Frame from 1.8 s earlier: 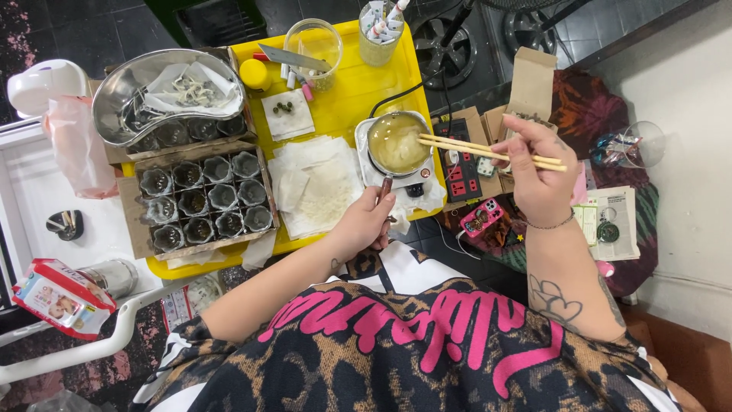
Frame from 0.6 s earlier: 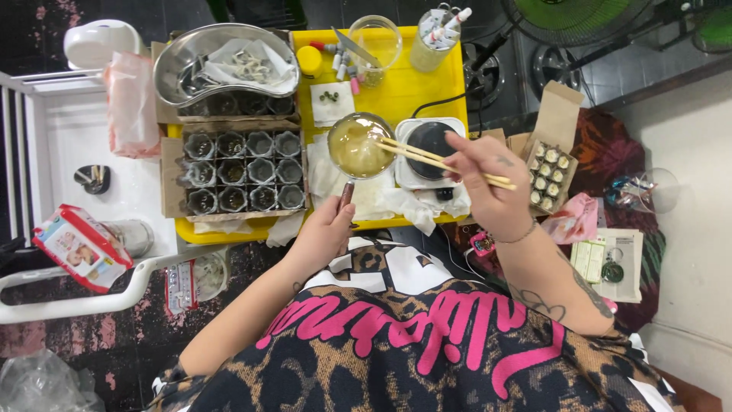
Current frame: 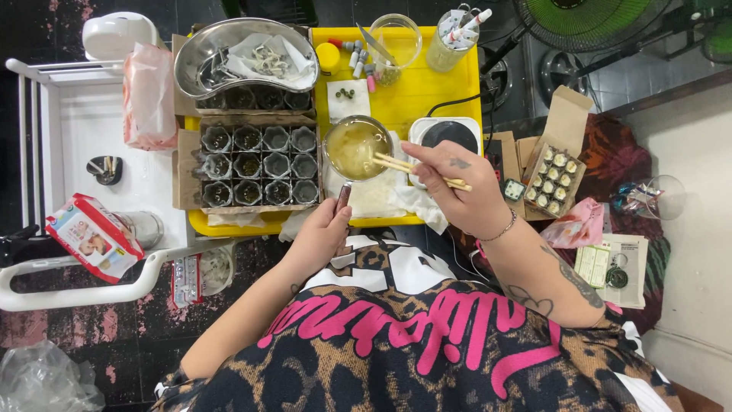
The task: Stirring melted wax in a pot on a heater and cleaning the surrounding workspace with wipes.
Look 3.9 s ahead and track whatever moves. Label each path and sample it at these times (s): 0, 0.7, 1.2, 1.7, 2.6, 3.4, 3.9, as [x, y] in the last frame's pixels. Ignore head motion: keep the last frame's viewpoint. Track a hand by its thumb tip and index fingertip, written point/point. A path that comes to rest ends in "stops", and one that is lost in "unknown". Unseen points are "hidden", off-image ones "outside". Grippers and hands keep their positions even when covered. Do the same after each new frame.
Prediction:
small metal pot with wooden handle: [358, 149] [373, 154] [373, 159] [381, 158] [379, 159] [362, 160] [361, 163]
pair of wooden chopsticks: [421, 172] [429, 165] [395, 158] [418, 183] [426, 171] [393, 168] [382, 163]
left hand: [350, 208]/[348, 219] [359, 213]/[356, 225] [364, 216]/[360, 227] [364, 217]/[361, 226] [363, 219]/[359, 228] [350, 210]/[347, 219] [353, 214]/[349, 222]
right hand: [419, 170]/[405, 147] [429, 156]/[417, 133] [384, 156]/[369, 135] [410, 188]/[388, 166] [427, 159]/[407, 138] [395, 165]/[383, 162] [376, 170]/[369, 154]

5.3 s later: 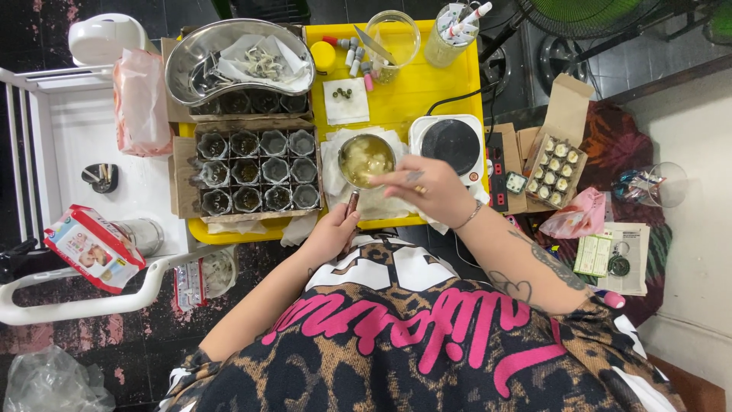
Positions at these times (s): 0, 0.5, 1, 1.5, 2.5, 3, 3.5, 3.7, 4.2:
pair of wooden chopsticks: [397, 182] [398, 171] [403, 160] [400, 180] [398, 174] [404, 182] [382, 155] [394, 143] [399, 171]
right hand: [385, 197]/[372, 180] [384, 179]/[377, 162] [395, 169]/[390, 151] [389, 181]/[383, 167] [388, 183]/[382, 165] [401, 182]/[394, 170] [373, 165]/[359, 149] [383, 134]/[377, 123] [384, 165]/[378, 153]

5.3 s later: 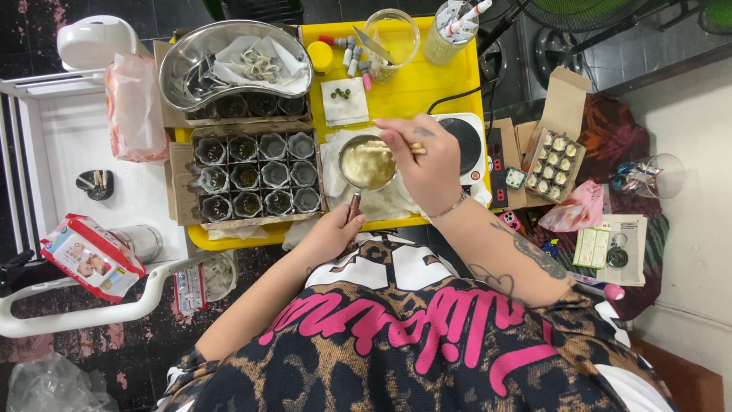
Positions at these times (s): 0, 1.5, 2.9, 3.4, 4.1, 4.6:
pair of wooden chopsticks: [392, 148] [385, 165] [390, 170] [397, 171] [405, 168] [401, 186]
right hand: [381, 134]/[381, 120] [373, 170]/[370, 157] [374, 178]/[363, 160] [381, 184]/[374, 163] [403, 161]/[392, 150] [395, 214]/[387, 198]

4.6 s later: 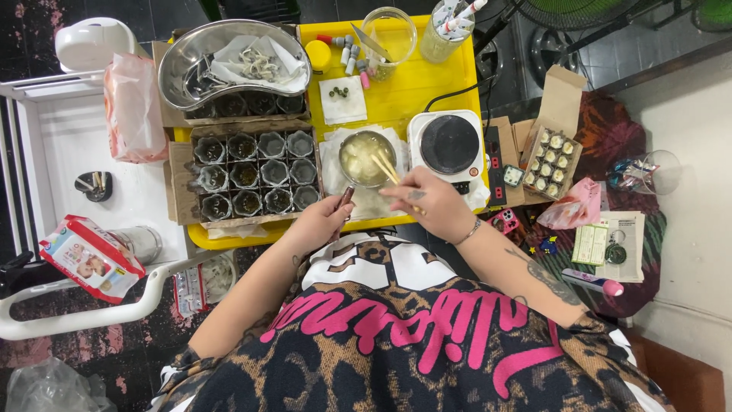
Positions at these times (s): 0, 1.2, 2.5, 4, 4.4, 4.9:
pair of wooden chopsticks: [397, 181] [404, 215] stops
left hand: [352, 207]/[351, 216] [351, 204]/[352, 201] [342, 194]/[337, 176] stops
right hand: [390, 209]/[382, 193] [438, 210]/[446, 203] [460, 203]/[480, 200] [459, 204]/[477, 201] [459, 204]/[476, 203] [457, 207]/[482, 201]

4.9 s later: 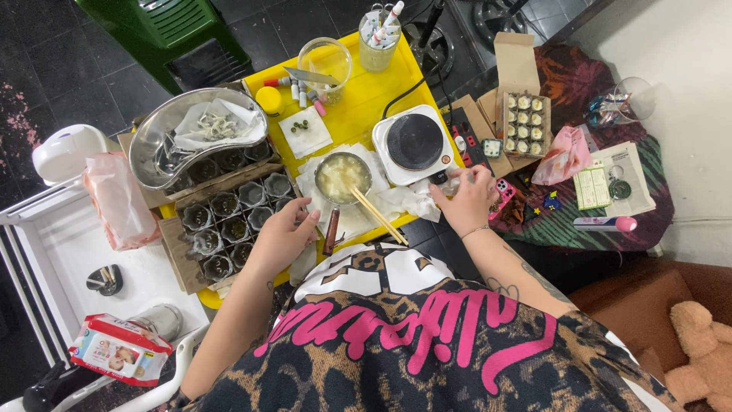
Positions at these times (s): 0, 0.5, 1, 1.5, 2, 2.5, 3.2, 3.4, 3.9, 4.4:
red and white wet wipes pack: [120, 350] [120, 350] [120, 350] [120, 350] [120, 344] [171, 308] [170, 310] [178, 304] stops
left hand: [318, 215]/[311, 201] [313, 209]/[309, 198] [281, 215]/[285, 206] [266, 274]/[267, 263] [150, 342]/[139, 341] [178, 293]/[147, 301] [182, 297]/[146, 292] [165, 313]/[129, 312] [173, 312]/[142, 312] [178, 312]/[149, 307]
right hand: [432, 191]/[454, 178] [443, 209]/[449, 196] [444, 209]/[445, 202] [429, 153]/[431, 147] [257, 307]/[236, 300] [194, 310]/[189, 294] [186, 281]/[188, 277] [183, 294]/[178, 294] [192, 292]/[195, 284] [191, 292]/[196, 286]

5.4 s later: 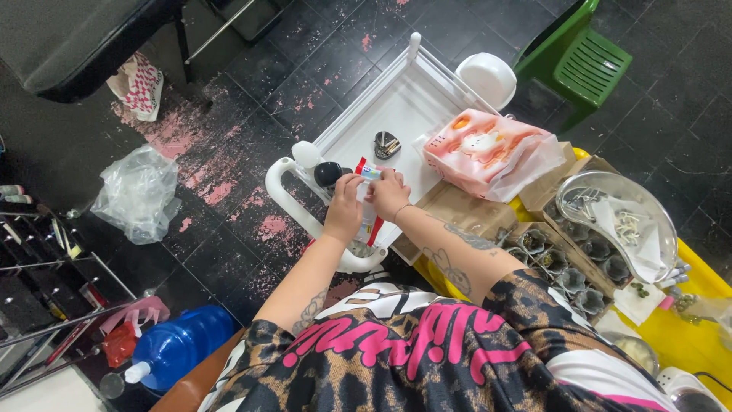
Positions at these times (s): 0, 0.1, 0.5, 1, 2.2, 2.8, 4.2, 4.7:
red and white wet wipes pack: [366, 203] [367, 202] [369, 201] [377, 158] stops
white wet wipe: hidden [367, 192] [377, 183] [451, 231] [600, 310] [565, 334] [574, 302] [615, 390]
left hand: [356, 201]/[362, 179] [357, 202]/[362, 178] [359, 199]/[357, 174] [433, 214]/[455, 224] [579, 276]/[579, 263] [552, 346]/[610, 289] [569, 297]/[579, 302] [598, 391]/[620, 396]
right hand: [369, 199]/[369, 196] [367, 199]/[369, 194] [399, 163]/[399, 167] [472, 263]/[478, 257] [594, 340]/[600, 304] [583, 333]/[573, 321] [631, 365]/[612, 318] outside/[665, 370]

